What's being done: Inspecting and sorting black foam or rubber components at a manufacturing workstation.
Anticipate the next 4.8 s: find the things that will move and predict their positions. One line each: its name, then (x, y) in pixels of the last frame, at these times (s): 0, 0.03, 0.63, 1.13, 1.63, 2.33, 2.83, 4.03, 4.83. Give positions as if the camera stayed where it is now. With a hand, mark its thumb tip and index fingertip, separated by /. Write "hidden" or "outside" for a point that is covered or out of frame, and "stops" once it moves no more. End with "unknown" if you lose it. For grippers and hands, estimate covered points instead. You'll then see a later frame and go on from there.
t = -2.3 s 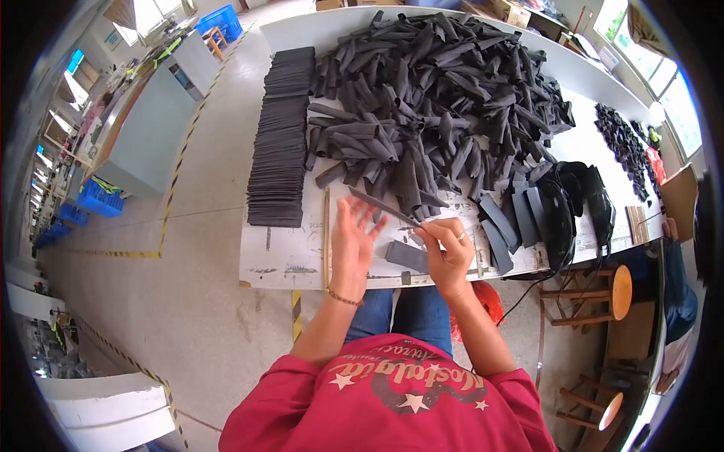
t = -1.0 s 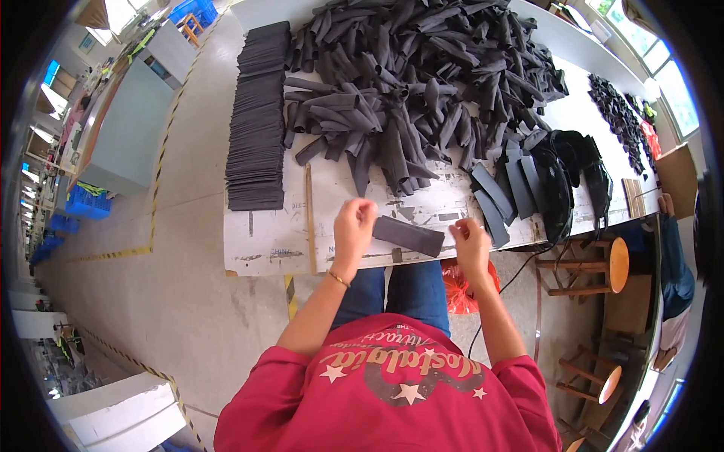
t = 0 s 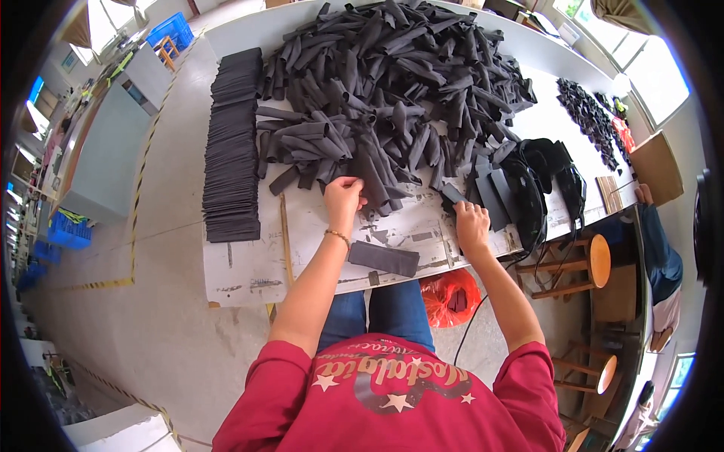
dark gray fabric sleeve: hidden hidden (353, 193) (332, 214) (330, 206) (340, 215) (331, 222) (307, 212) (318, 222)
black plastic insert strip: (457, 198) (455, 197) (443, 210) (389, 241) (391, 245) (402, 238) (382, 245) (353, 245) (353, 250)
left hand: (363, 181)/(361, 183) (361, 181)/(360, 183) (359, 187)/(356, 189) (316, 197)/(333, 194) (329, 200)/(339, 200) (349, 211)/(356, 210) (358, 212)/(367, 205) (334, 207)/(343, 205) (346, 216)/(355, 213)
right hand: (459, 212)/(461, 208) (460, 209)/(462, 205) (432, 218)/(450, 208) (387, 254)/(396, 229) (385, 256)/(386, 234) (388, 245)/(389, 222) (371, 248)/(376, 220) (381, 255)/(384, 242) (368, 255)/(371, 245)

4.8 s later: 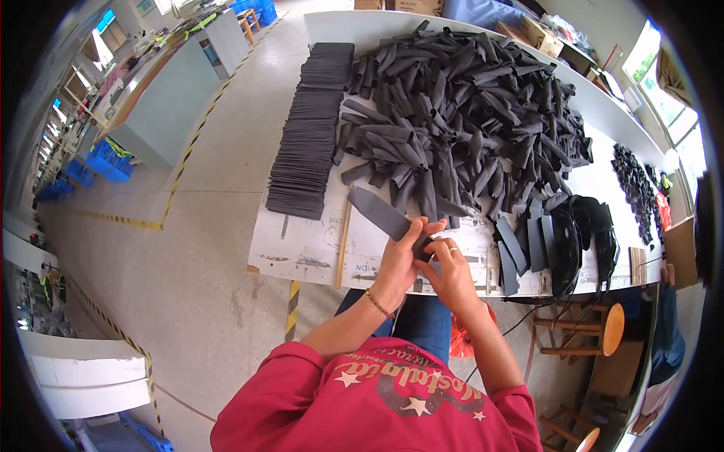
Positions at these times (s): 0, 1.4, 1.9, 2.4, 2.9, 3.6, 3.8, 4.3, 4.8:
dark gray fabric sleeve: (388, 218) (386, 223) (390, 229) (388, 230) (385, 223) (389, 225) (389, 222) (416, 224) (424, 239)
left hand: (415, 220)/(423, 219) (384, 193)/(396, 204) (400, 209)/(416, 225) (400, 210)/(414, 227) (366, 203)/(390, 196) (370, 201)/(393, 196) (369, 198)/(392, 194) (390, 215)/(392, 215) (397, 224)/(400, 228)
right hand: (424, 261)/(430, 252) (433, 269)/(439, 266) (426, 265)/(432, 260) (426, 263)/(430, 258) (417, 250)/(422, 250) (426, 241)/(423, 245) (417, 254)/(417, 250) (458, 249)/(455, 239) (451, 252)/(449, 253)

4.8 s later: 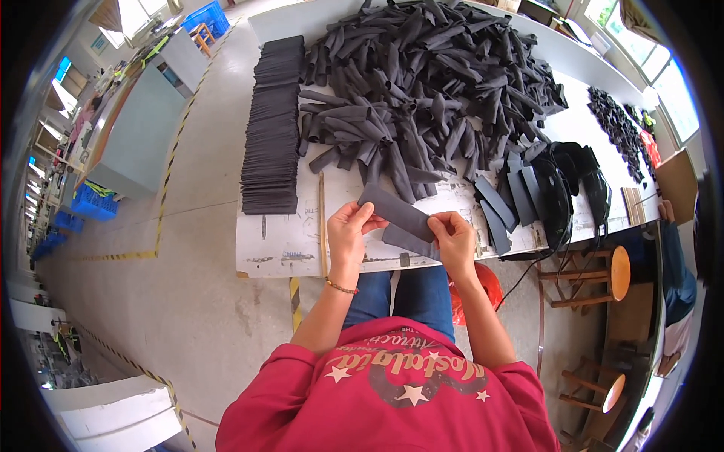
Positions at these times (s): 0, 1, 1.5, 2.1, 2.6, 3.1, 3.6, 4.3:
dark gray fabric sleeve: (398, 212) (453, 224) stops
dark gray fabric sleeve: hidden hidden (397, 180) (383, 191) (374, 199) (352, 194) (362, 197) (372, 199)
black plastic insert strip: (496, 202) (496, 202) (496, 202) (486, 191) (468, 194) (434, 222) (423, 219) (429, 215)
left hand: (370, 202)/(373, 206) (384, 169)/(380, 171) (395, 171)/(391, 170) (380, 199)/(368, 185) (369, 202)/(370, 197) (359, 190)/(363, 189) (367, 190)/(372, 190) (382, 193)/(387, 192)
right hand: (432, 221)/(430, 221) (475, 229)/(474, 229) (472, 215)/(477, 212) (492, 206)/(493, 197) (461, 208)/(474, 199) (433, 240)/(440, 220) (422, 236)/(422, 211) (432, 227)/(427, 211)

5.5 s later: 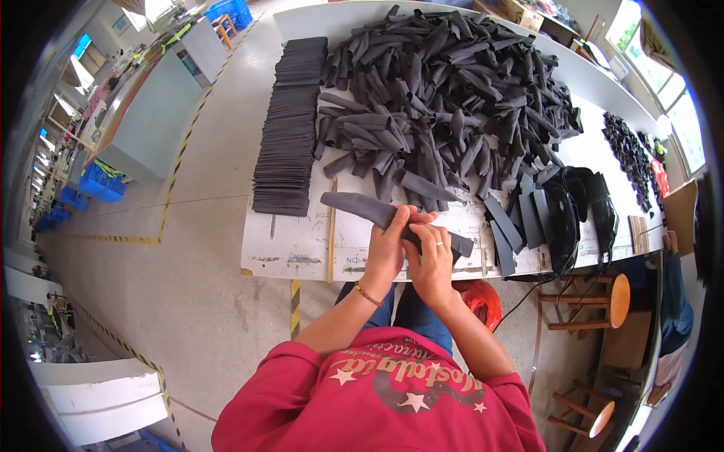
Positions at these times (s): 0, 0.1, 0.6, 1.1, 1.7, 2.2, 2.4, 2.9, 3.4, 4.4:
left hand: (402, 209)/(413, 209) (399, 207)/(411, 209) (392, 203)/(406, 203) (394, 204)/(409, 204) (372, 184)/(387, 177) (388, 196)/(405, 191) (387, 197)/(405, 193) (392, 203)/(407, 198) (391, 204)/(409, 199) (380, 199)/(402, 191)
right hand: (406, 244)/(415, 225) (406, 244)/(414, 225) (415, 249)/(421, 237) (408, 246)/(412, 231) (427, 247)/(429, 239) (417, 241)/(419, 235) (416, 240)/(417, 234) (414, 241)/(413, 234) (413, 241)/(411, 234) (415, 219)/(412, 223)

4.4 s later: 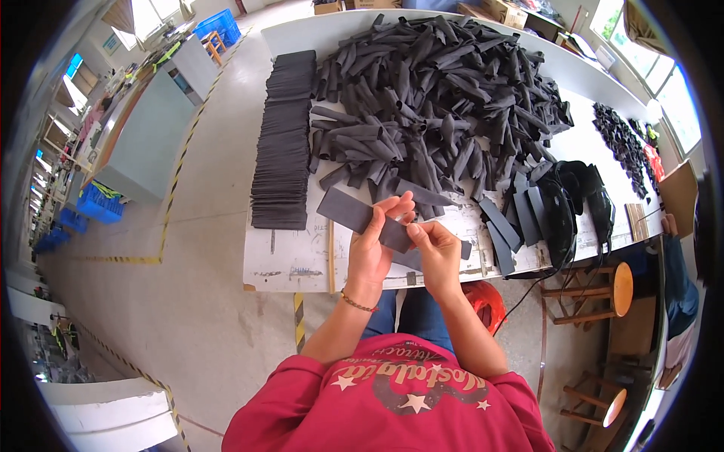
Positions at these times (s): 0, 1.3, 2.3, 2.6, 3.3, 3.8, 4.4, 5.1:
dark gray fabric sleeve: (364, 219) (401, 230) (445, 242) stops
dark gray fabric sleeve: (425, 194) (425, 194) (425, 194) (428, 195) (393, 202) (397, 211) (447, 212) (475, 205)
left hand: (375, 208)/(395, 199) (370, 221)/(373, 220) (395, 209)/(394, 203) (421, 201)/(423, 189) (388, 191)/(393, 194) (389, 206)/(394, 205) (465, 213)/(463, 213) (487, 208)/(473, 204)
right hand: (411, 226)/(408, 230) (434, 238)/(430, 235) (468, 245)/(468, 243) (491, 232)/(496, 230) (494, 229)/(498, 221) (499, 224)/(502, 221) (504, 226)/(506, 224) (536, 228)/(537, 224)

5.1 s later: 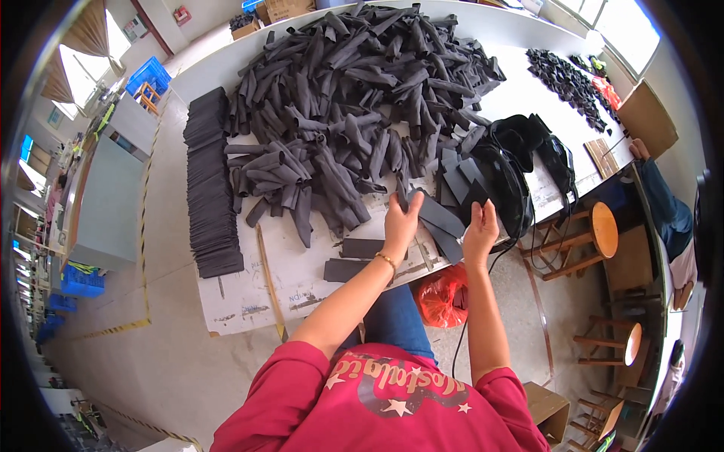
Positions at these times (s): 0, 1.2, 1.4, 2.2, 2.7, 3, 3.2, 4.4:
dark gray fabric sleeve: (404, 198) (357, 264) (350, 264) (319, 265) (307, 262) (303, 253) (308, 253) (275, 250)
black plastic insert strip: (436, 214) (379, 268) (372, 285) (370, 245) (330, 254) (349, 262) (349, 268) (328, 275)
left hand: (416, 197)/(403, 197) (350, 243)/(367, 251) (349, 248)/(361, 250) (319, 249)/(331, 246) (303, 244)/(320, 235) (304, 243)/(309, 237) (312, 246)/(314, 238) (314, 241)/(321, 235)
right hand: (476, 204)/(477, 199) (373, 236)/(372, 237) (372, 243)/(374, 236) (383, 213)/(392, 215) (346, 266)/(357, 252) (364, 271)/(365, 242) (366, 276)/(365, 253) (344, 280)/(344, 260)

